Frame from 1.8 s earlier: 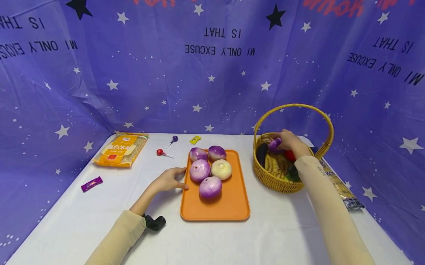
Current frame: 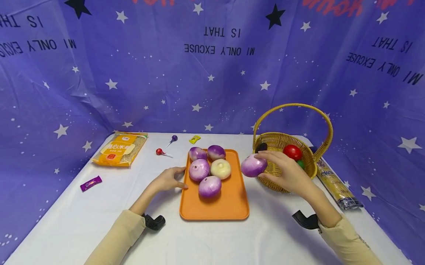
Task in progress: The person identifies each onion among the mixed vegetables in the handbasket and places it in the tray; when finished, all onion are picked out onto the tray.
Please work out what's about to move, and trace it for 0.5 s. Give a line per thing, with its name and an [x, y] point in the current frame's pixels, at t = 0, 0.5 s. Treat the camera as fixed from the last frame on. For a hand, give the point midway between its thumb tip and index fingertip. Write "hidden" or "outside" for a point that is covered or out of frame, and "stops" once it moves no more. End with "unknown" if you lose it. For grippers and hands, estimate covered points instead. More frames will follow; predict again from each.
purple onion: [254, 166] [234, 185]
right hand: [258, 167] [235, 185]

